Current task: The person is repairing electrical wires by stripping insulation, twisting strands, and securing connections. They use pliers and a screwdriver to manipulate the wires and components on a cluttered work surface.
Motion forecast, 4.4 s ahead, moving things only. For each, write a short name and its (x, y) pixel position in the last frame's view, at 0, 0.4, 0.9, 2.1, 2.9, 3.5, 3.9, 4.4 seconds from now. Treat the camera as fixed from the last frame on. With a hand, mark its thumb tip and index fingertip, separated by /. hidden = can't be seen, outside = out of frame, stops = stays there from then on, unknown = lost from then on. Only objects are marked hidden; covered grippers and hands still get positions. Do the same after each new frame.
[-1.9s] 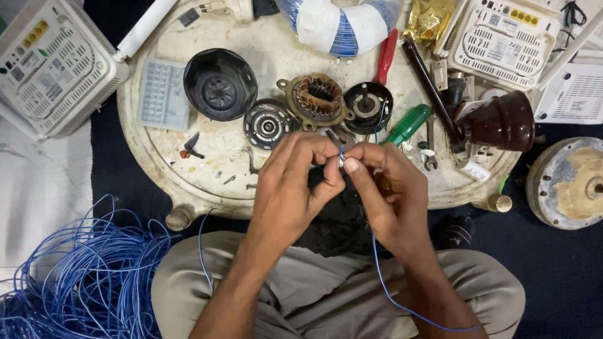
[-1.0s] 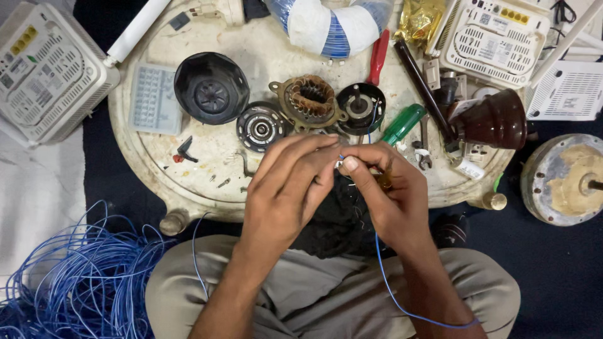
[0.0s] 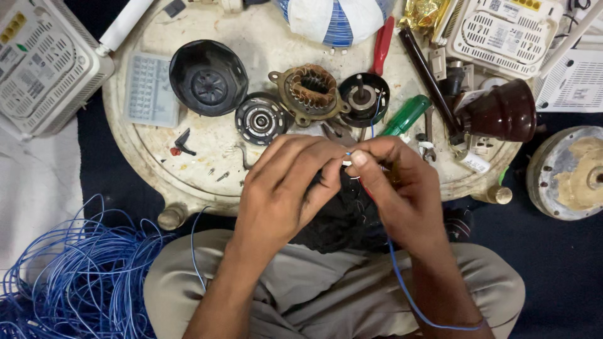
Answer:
short blue wire piece: (349, 155) (351, 154) (351, 155) (338, 148) (349, 155) (352, 166) (354, 165) (356, 170)
left hand: (337, 164)/(335, 146) (341, 161)/(336, 143) (334, 154)/(334, 146) (334, 156)/(326, 141) (338, 167)/(331, 148) (339, 178)/(334, 156) stops
right hand: (360, 157)/(352, 155) (366, 158)/(359, 161) (361, 162)/(360, 153) (347, 159)/(342, 148) (361, 162)/(359, 151) (360, 172)/(370, 164) (364, 178)/(376, 170) (369, 179)/(376, 164)

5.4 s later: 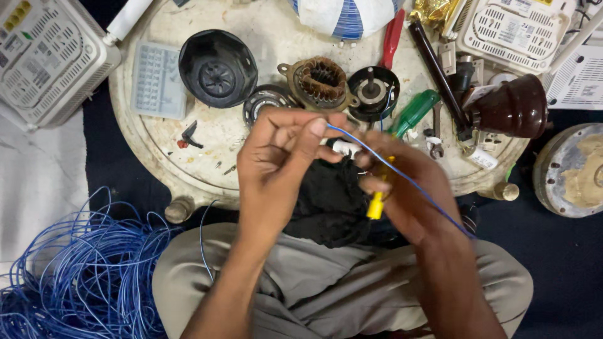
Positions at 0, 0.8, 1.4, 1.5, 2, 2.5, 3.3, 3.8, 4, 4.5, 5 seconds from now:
small yellow screwdriver: (383, 184) (358, 173) (357, 173) (357, 174) (356, 174) (355, 173) (354, 175) (354, 175) (355, 175) (352, 176) (349, 180)
left hand: (318, 131)/(320, 121) (316, 126)/(324, 113) (314, 129)/(318, 130) (315, 130)/(322, 125) (317, 131)/(326, 131) (318, 132)/(325, 130) (320, 135)/(327, 133) (321, 134)/(325, 135) (322, 134)/(327, 137) (331, 147)/(331, 139) (332, 158)/(321, 151)
right hand: (378, 136)/(362, 133) (357, 177)/(325, 161) (362, 185)/(329, 163) (366, 181)/(332, 168) (363, 179)/(326, 165) (361, 181)/(326, 164) (359, 186)/(328, 169) (358, 187)/(327, 165) (359, 187)/(329, 168) (360, 190)/(333, 172) (355, 193)/(330, 178)

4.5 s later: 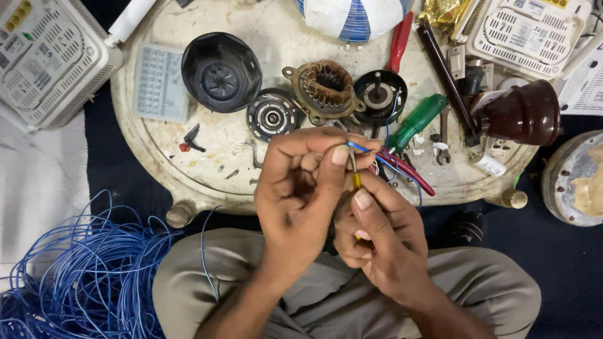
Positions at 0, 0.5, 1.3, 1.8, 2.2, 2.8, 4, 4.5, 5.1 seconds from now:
short blue wire piece: (362, 149) (355, 157) (354, 164) (355, 159) (365, 175) (370, 170) (362, 143) (363, 138) (361, 144)
small yellow screwdriver: (357, 184) (354, 187) (365, 171) (357, 181) (415, 186) (412, 196) (359, 181) (361, 179) (364, 179)
left hand: (338, 156)/(337, 148) (339, 168)/(327, 160) (347, 179)/(334, 168) (336, 171)/(328, 162) (351, 177)/(354, 171) (354, 178)/(356, 159) (327, 144)/(336, 131) (332, 144)/(339, 130) (336, 158)/(335, 148)
right hand: (366, 199)/(337, 179) (361, 201)/(334, 185) (381, 182)/(364, 188) (362, 194)/(347, 196) (372, 181)/(387, 155) (376, 177)/(387, 166) (370, 184)/(336, 174) (372, 187)/(341, 166) (373, 190)/(346, 174)

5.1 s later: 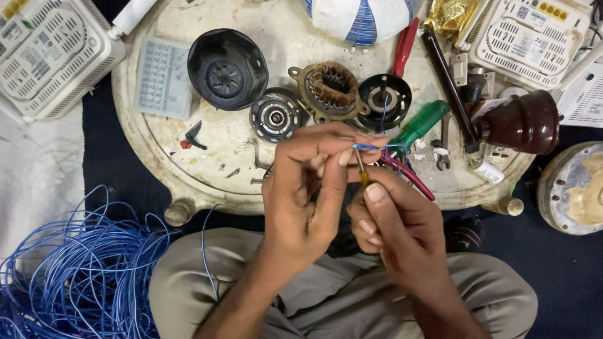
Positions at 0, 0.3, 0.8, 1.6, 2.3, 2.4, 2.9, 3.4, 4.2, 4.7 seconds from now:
short blue wire piece: (367, 147) (361, 151) (358, 158) (358, 162) (377, 174) (378, 171) (361, 165) (381, 175) (376, 181) (364, 186)
small yellow screwdriver: (366, 181) (367, 183) (360, 186) (365, 192) (384, 193) (379, 189) (367, 200) (429, 195) (430, 203) (419, 209)
left hand: (342, 160)/(341, 150) (340, 166)/(335, 153) (343, 174)/(329, 157) (346, 182)/(328, 169) (363, 189)/(345, 179) (359, 183)/(343, 175) (343, 177)/(328, 165) (366, 185)/(361, 171) (364, 182)/(351, 176) (360, 172)/(353, 171)
right hand: (375, 192)/(347, 176) (383, 195)/(353, 182) (373, 196)/(353, 185) (382, 191)/(367, 214) (396, 190)/(405, 224) (398, 188)/(402, 221) (385, 197)/(364, 221) (388, 187)/(398, 159) (380, 183)/(392, 173) (371, 190)/(383, 180)

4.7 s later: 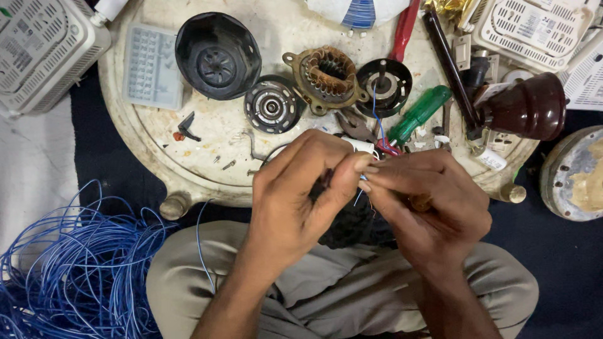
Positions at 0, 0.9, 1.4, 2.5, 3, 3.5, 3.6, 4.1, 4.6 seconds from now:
short blue wire piece: (364, 177) (368, 175) (369, 180) (377, 155) (377, 159) (381, 163) (381, 163) (374, 161) (380, 159)
small yellow screwdriver: (420, 201) (425, 187) (428, 179) (421, 169) (418, 170) (422, 173) (420, 173) (416, 174) (430, 157)
left hand: (360, 162)/(351, 161) (362, 151)/(350, 155) (364, 165)/(368, 154) (361, 166)/(375, 145) (361, 163)/(378, 145) (364, 170)/(370, 149) (367, 175)/(369, 149) (370, 170)/(359, 153) (358, 164)/(365, 145)
right hand: (371, 181)/(383, 171) (374, 163)/(385, 157) (376, 178)/(381, 171) (391, 167)/(384, 155) (391, 171)/(380, 166) (390, 173)/(387, 167) (387, 170)/(385, 171) (381, 170)/(385, 162) (399, 168)/(391, 166)

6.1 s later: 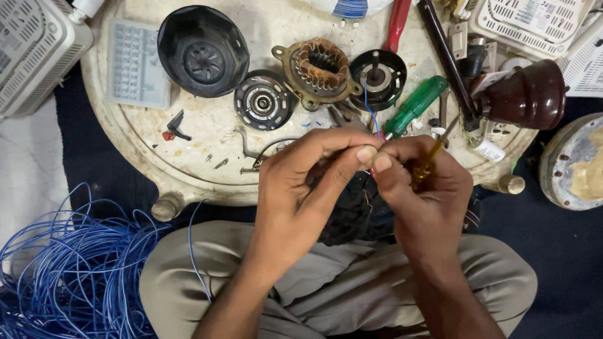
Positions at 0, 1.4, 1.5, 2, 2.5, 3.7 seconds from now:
short blue wire piece: (377, 149) (373, 142) (373, 142) (374, 134) (364, 139) (361, 154)
small yellow screwdriver: (427, 164) (420, 189) (422, 189) (406, 193) stops
left hand: (360, 157)/(365, 142) (362, 162)/(358, 142) (362, 163)/(358, 140) (364, 162)/(358, 142) (362, 165)/(349, 141) (365, 169)/(344, 143)
right hand: (380, 161)/(384, 160) (382, 166)/(386, 149) (384, 163)/(388, 146) (375, 162)/(377, 148) (372, 161)/(373, 151) (373, 162)/(376, 153)

